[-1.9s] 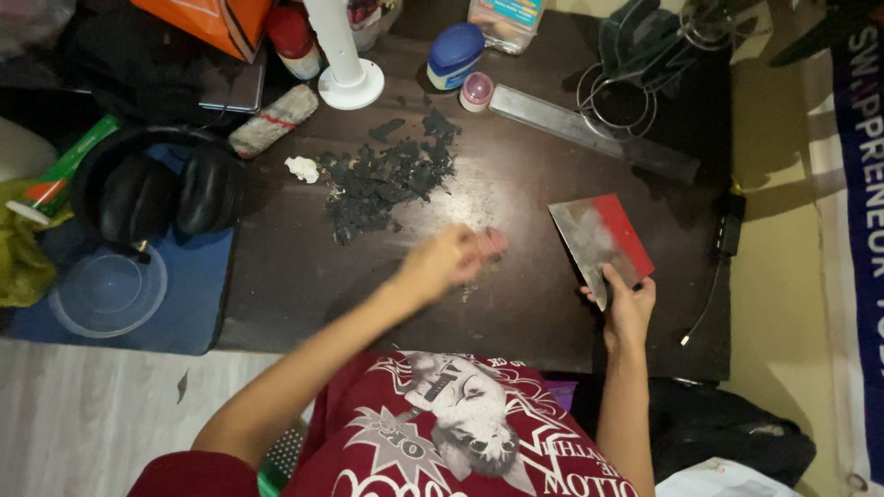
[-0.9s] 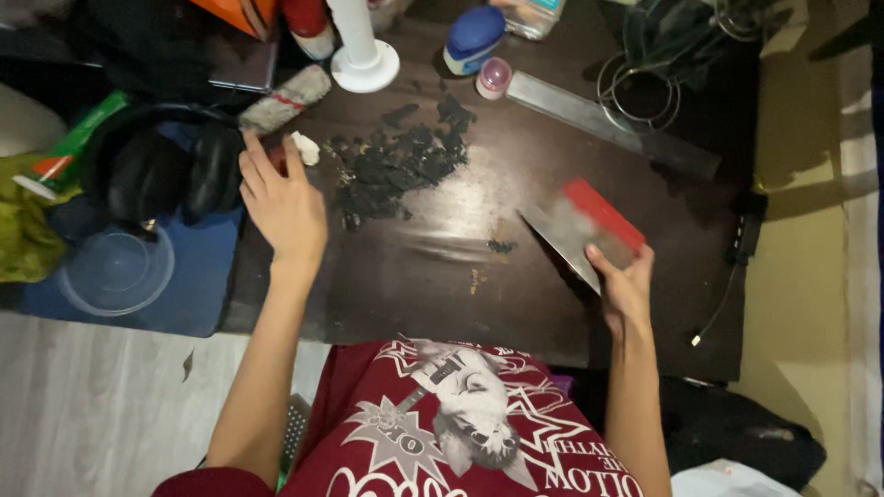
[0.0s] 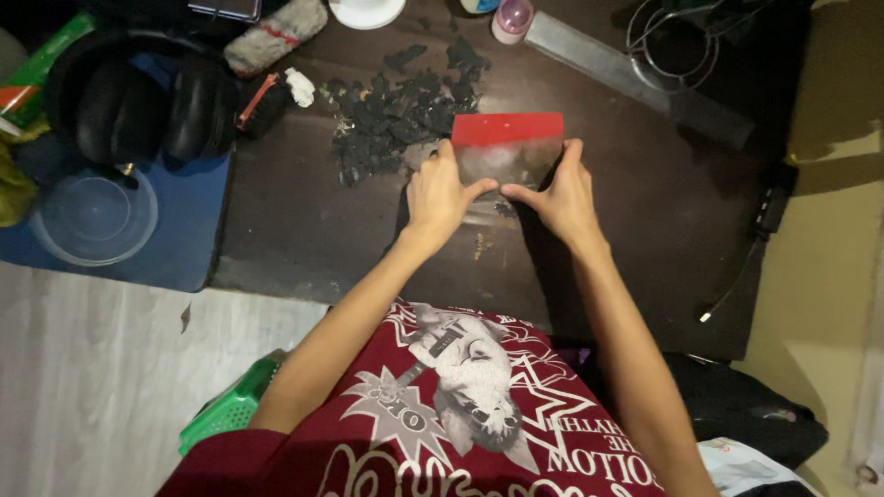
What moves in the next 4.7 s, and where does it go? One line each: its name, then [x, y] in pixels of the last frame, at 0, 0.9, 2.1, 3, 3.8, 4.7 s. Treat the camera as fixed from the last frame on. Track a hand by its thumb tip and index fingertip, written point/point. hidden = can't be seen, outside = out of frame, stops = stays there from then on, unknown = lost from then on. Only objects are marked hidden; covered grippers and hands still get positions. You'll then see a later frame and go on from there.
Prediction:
metal scraper with red grip: [507, 152] [504, 152] [512, 157] [508, 155] [499, 159] [555, 163]
left hand: [493, 184]/[447, 157] [492, 187]/[446, 161] [492, 191]/[451, 161] [490, 185]/[446, 158] [482, 192]/[440, 174] [520, 186]/[502, 124]
right hand: [503, 191]/[556, 146] [505, 197]/[554, 154] [510, 197]/[563, 160] [505, 192]/[556, 151] [504, 202]/[549, 152] [538, 206]/[595, 186]

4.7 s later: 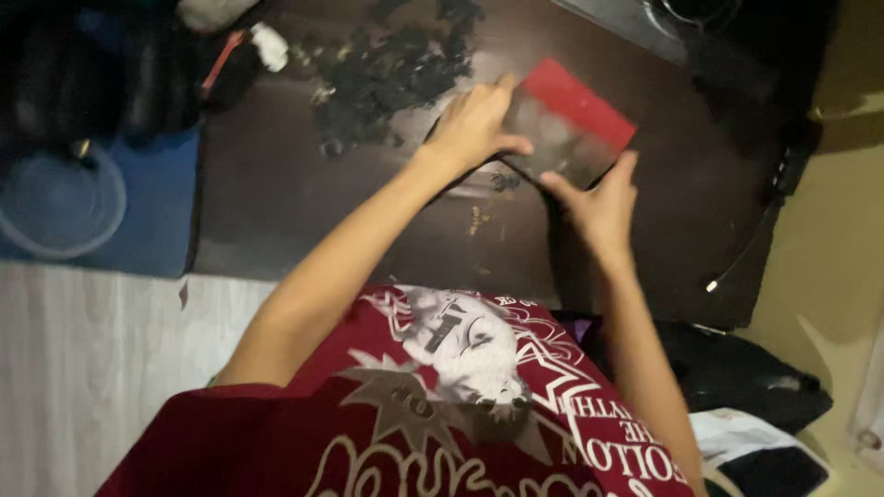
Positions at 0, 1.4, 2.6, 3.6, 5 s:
metal scraper with red grip: [564, 127] [567, 140] [560, 146] [555, 128] [548, 130]
left hand: [525, 152]/[506, 84] [519, 159]/[513, 104] [512, 163]/[507, 109] [507, 151]/[495, 98] [502, 153]/[502, 97]
right hand: [544, 174]/[606, 152] [535, 181]/[600, 173] [531, 190]/[591, 190] [530, 178]/[592, 167] [533, 174]/[594, 162]

